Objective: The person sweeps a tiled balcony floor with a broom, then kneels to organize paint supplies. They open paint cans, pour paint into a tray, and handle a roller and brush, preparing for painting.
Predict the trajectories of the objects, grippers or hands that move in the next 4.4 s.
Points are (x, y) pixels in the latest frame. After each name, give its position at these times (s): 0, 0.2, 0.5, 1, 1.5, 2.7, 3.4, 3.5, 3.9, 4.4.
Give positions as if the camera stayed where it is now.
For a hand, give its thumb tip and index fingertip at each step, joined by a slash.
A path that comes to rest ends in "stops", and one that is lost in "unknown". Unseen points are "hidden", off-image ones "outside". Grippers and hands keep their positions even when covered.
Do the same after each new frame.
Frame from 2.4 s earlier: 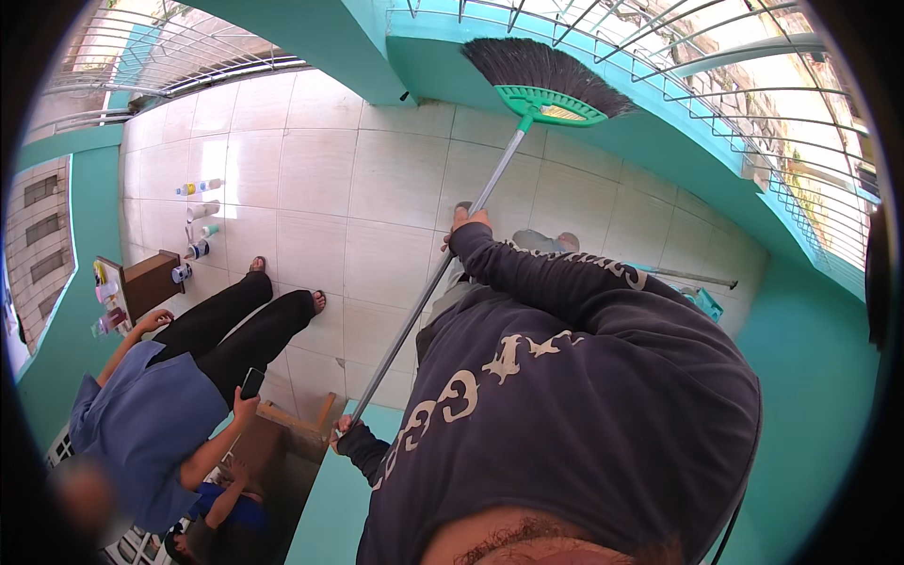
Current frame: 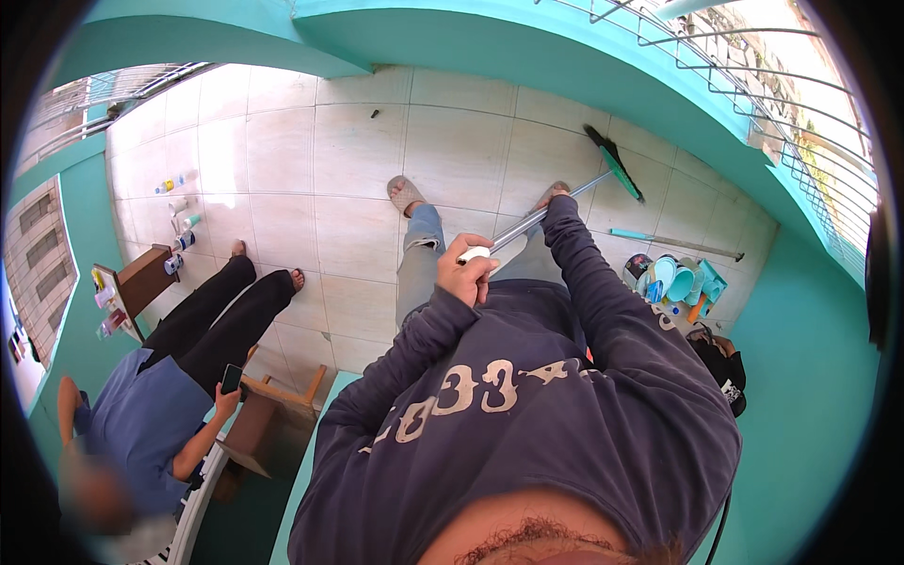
green broom with black bristles and metal handle: (579, 189) (415, 140) (326, 144) (296, 135) (303, 145) (317, 149) (315, 153) (309, 175) (401, 207) (278, 151)
left hand: (492, 262)/(492, 251) (304, 243)/(304, 232) (221, 319)/(222, 305) (195, 293)/(199, 283) (221, 319)/(222, 304) (201, 302)/(205, 288) (240, 311)/(240, 296) (242, 336)/(240, 321) (266, 332)/(271, 313) (189, 295)/(194, 282)
right hand: (539, 181)/(534, 192) (385, 175)/(394, 179) (306, 199)/(322, 198) (274, 195)/(293, 181) (300, 213)/(315, 199) (296, 214)/(313, 194) (305, 207)/(319, 195) (303, 226)/(313, 214) (383, 206)/(390, 205) (274, 179)/(304, 165)

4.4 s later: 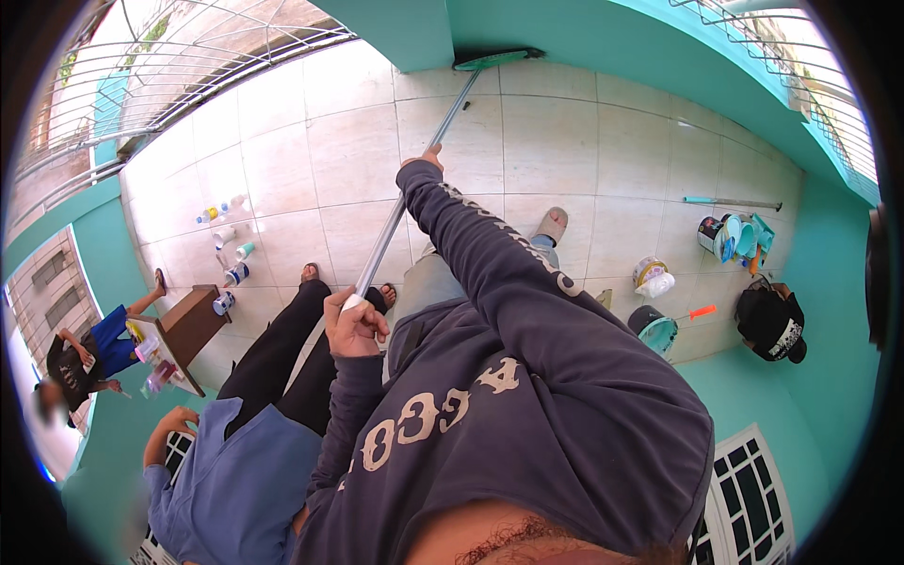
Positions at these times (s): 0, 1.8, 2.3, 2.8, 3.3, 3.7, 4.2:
green broom with black bristles and metal handle: (449, 119) (500, 191) (397, 194) (575, 250) (557, 250) (579, 251) (583, 260)
small black tube piece: (468, 105) (468, 105) (468, 105) (468, 105) (468, 105) (412, 109) (441, 118)
left hand: (355, 308)/(355, 290) (337, 308)/(340, 284) (286, 384)/(281, 366) (360, 245)/(360, 248) (394, 126)/(388, 130) (414, 114)/(409, 105) (440, 119)/(436, 111)
right hand: (411, 164)/(444, 147) (453, 199)/(464, 199) (353, 224)/(364, 214) (573, 277)/(580, 282) (542, 321)/(556, 313) (558, 333)/(575, 322) (567, 344)/(584, 328)

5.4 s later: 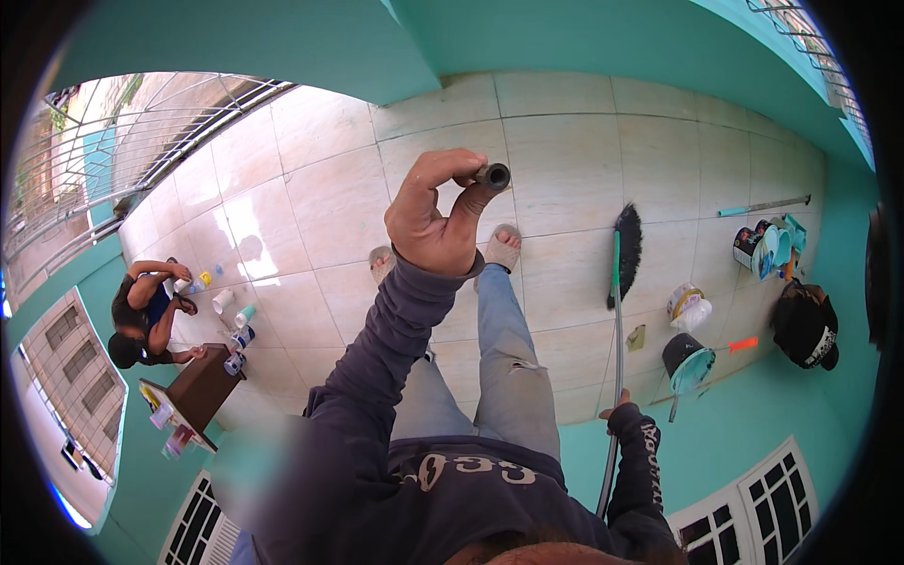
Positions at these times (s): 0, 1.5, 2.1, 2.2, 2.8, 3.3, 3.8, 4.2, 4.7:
green broom with black bristles and metal handle: (619, 339) (616, 329) (685, 302) (703, 264) (451, 254) (500, 322) (187, 348) (310, 397) (217, 409)
small black tube piece: (493, 177) outside hidden hidden hidden hidden hidden hidden hidden
left hand: (489, 183)/(472, 162) outside (454, 90)/(444, 104) (472, 187)/(460, 207) (441, 380)/(431, 376) (388, 458)/(383, 444) (124, 480)/(130, 478) (223, 460)/(222, 459) (136, 485)/(137, 478)
right hand: (602, 415)/(624, 391) (590, 417)/(611, 399) (660, 380)/(680, 358) (681, 337)/(702, 314) (504, 367)/(507, 315) (536, 296)/(542, 302) (214, 316)/(224, 314) (335, 346)/(336, 359) (234, 370)/(240, 369)

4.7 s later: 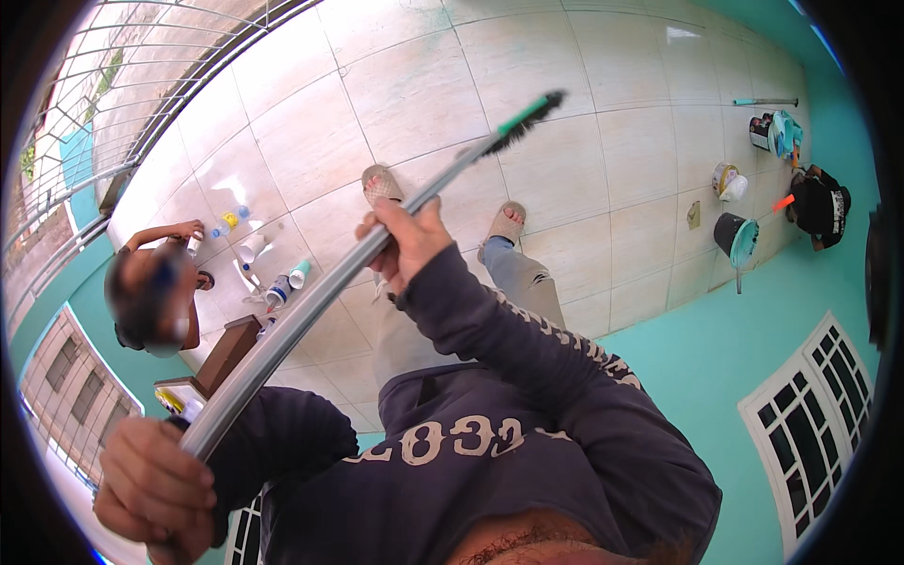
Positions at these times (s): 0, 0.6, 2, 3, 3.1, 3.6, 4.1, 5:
green broom with black bristles and metal handle: (445, 178) (201, 33) (198, 93) (331, 150) (290, 115) (292, 192) (252, 140) outside
left hand: (158, 510)/(157, 484) (55, 240)/(63, 233) (176, 298)/(170, 290) (354, 326)/(357, 341) (355, 322)/(360, 331) (373, 264)/(362, 253) (349, 229)/(332, 226) (464, 292)/(477, 288)
right hand: (399, 182)/(399, 190) (236, 46)/(237, 56) (264, 100)/(269, 99) (386, 158)/(380, 135) (350, 132)/(350, 104) (318, 181)/(319, 158) (268, 108)/(259, 90) (498, 10)/outside

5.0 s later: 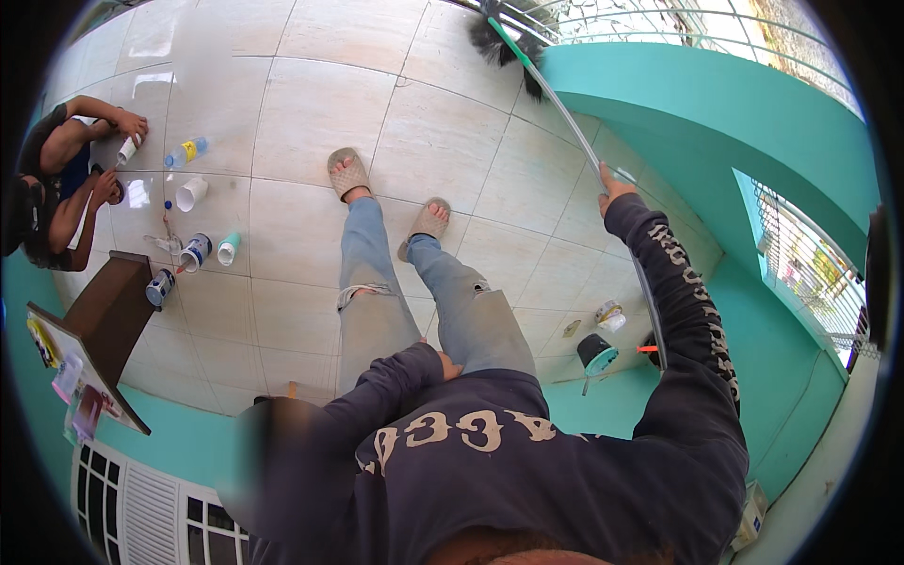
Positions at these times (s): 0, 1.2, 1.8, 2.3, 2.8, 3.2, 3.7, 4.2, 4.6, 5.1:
green broom with black bristles and metal handle: (568, 120) (499, 398) (531, 391) (549, 394) (542, 382) (560, 392) (618, 368) (647, 348) (645, 331) (614, 312)
left hand: (452, 373)/(450, 366) (425, 365)/(428, 355) (533, 403)/(526, 388) (581, 395)/(573, 385) (588, 391)/(579, 381) (609, 353)/(598, 339) (579, 288)/(569, 271) (694, 295)/(689, 286) (672, 289)/(670, 281) (644, 256)/(644, 248)
right hand: (601, 204)/(601, 168) (477, 422)/(480, 415) (508, 417)/(508, 409) (530, 410)/(531, 406) (519, 407)/(518, 403) (542, 411)/(542, 404) (602, 392)/(602, 385) (640, 370)/(636, 364) (652, 369)/(644, 359) (665, 368)/(647, 368)

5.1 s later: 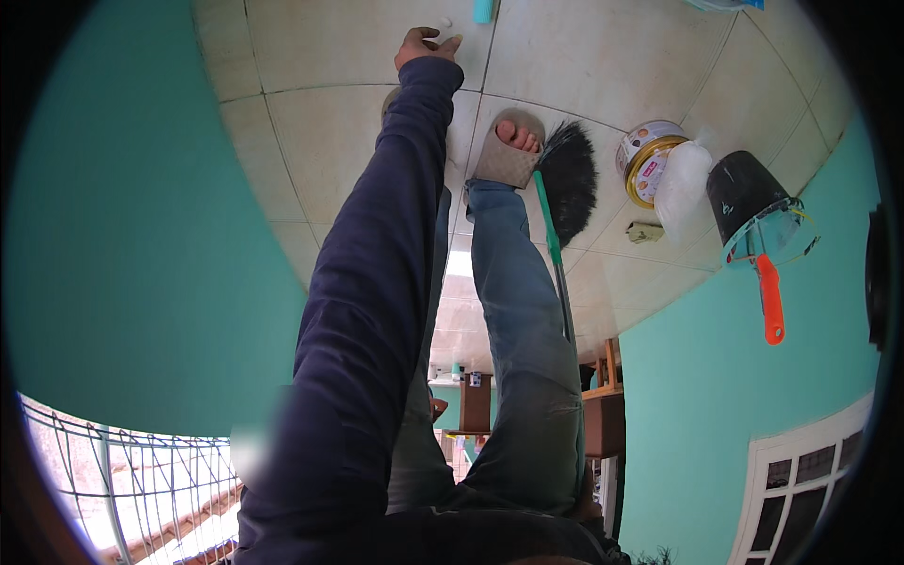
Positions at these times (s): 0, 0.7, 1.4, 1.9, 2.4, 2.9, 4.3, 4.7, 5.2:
green broom with black bristles and metal handle: (564, 299) (561, 306) (553, 306) (512, 317) (496, 340) (523, 380) (504, 448) hidden hidden
small white scrap: (446, 21) (440, 41) hidden outside (239, 448) hidden hidden hidden hidden
left hand: (462, 41)/(434, 38) (434, 40)/(445, 39) unknown
right hand: (554, 507)/(590, 468) (542, 503)/(583, 463) (589, 467)/(598, 441) (587, 451)/(595, 429) (585, 437)/(594, 417) (578, 445)/(590, 428) (530, 470)/(555, 457) unknown

